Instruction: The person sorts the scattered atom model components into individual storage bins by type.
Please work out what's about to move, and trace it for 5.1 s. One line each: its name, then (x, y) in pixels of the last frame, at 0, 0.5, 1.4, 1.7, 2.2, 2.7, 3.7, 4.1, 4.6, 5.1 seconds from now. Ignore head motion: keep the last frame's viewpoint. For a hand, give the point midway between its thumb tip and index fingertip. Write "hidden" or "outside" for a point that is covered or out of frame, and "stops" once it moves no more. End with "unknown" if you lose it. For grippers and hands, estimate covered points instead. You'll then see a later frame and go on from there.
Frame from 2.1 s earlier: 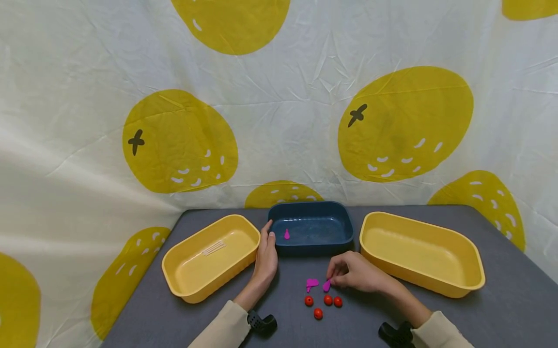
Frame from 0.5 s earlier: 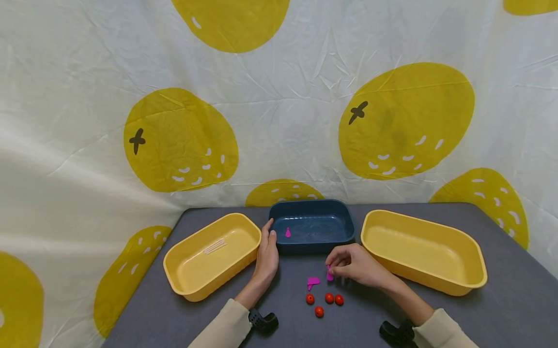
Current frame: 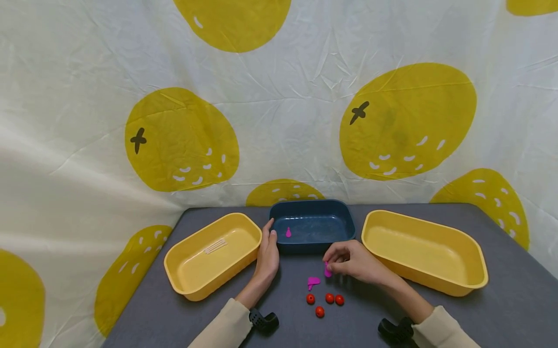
magenta teardrop-shaped model piece: (328, 272) (322, 254) (308, 226) (303, 223) (300, 226) (298, 231) stops
right hand: (332, 266) (326, 251) (312, 222) (308, 218) (304, 220) (301, 226) (302, 229) (302, 229) (303, 227) (307, 221)

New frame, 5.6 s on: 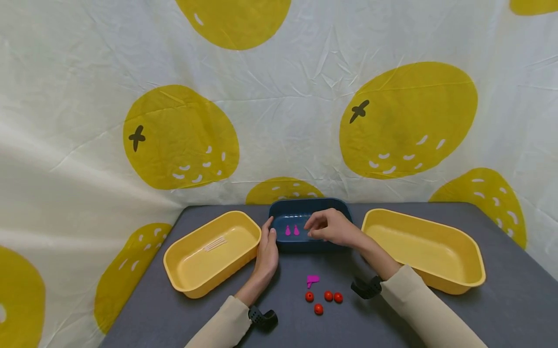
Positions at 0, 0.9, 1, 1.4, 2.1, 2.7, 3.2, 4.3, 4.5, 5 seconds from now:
magenta teardrop-shaped model piece: (315, 278) (315, 278) (315, 278) (313, 279) (313, 279) (315, 275) (316, 275) (317, 270) (317, 268) (316, 254)
right hand: (313, 235) (319, 275) (318, 276) (318, 280) (318, 282) (317, 277) (319, 273) (319, 266) (320, 263) (319, 250)

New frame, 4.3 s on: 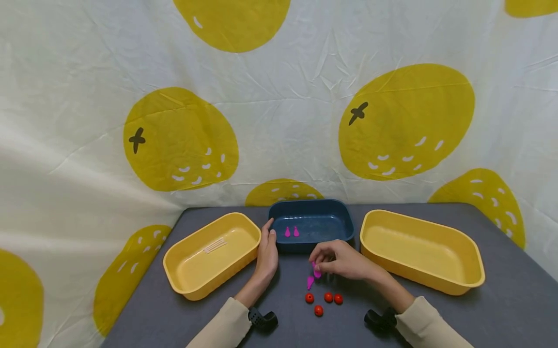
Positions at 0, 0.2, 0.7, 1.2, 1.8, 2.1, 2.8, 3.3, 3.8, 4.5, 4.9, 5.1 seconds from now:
magenta teardrop-shaped model piece: (316, 272) (317, 269) (316, 255) (312, 240) (309, 223) (308, 221) (306, 229) stops
right hand: (319, 267) (320, 265) (319, 251) (315, 235) (312, 218) (312, 216) (310, 224) (310, 227) (310, 229) (310, 229) (313, 225) (316, 222)

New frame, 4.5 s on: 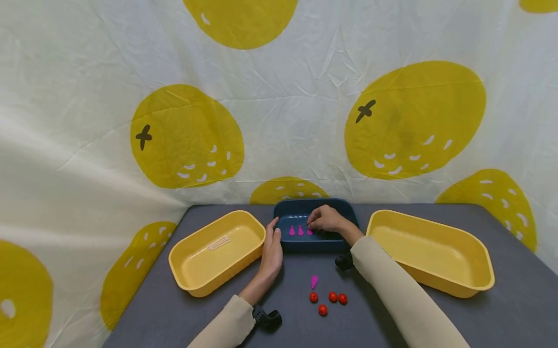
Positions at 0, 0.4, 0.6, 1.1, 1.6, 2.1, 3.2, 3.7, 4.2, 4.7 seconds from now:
right hand: (314, 228) (318, 224) (321, 221) (323, 225) (318, 252) (319, 272) (319, 283) (323, 277) (326, 277) (328, 276)

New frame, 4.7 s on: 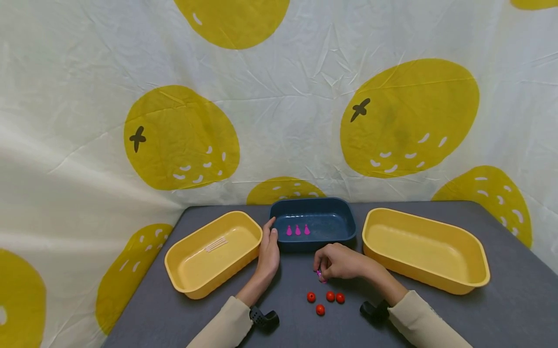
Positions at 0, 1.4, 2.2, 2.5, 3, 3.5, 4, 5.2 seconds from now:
magenta teardrop-shaped model piece: (321, 276) (322, 277) (321, 270) (320, 266) (322, 260) (323, 243) (323, 226) (316, 226)
right hand: (325, 275) (326, 272) (323, 265) (323, 261) (326, 256) (327, 240) (326, 221) (321, 222)

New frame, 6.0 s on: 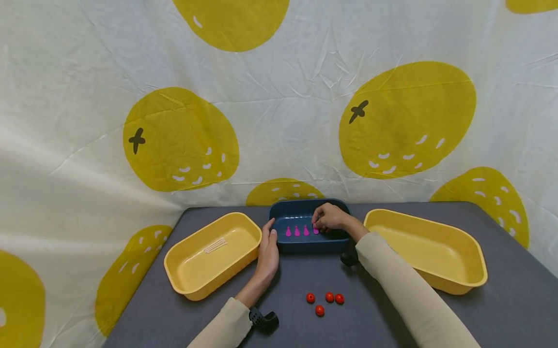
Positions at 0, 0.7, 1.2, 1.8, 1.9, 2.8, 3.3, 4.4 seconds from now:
right hand: (319, 227) (319, 228) (320, 228) (323, 223) (323, 222) (335, 254) (348, 285) (349, 300)

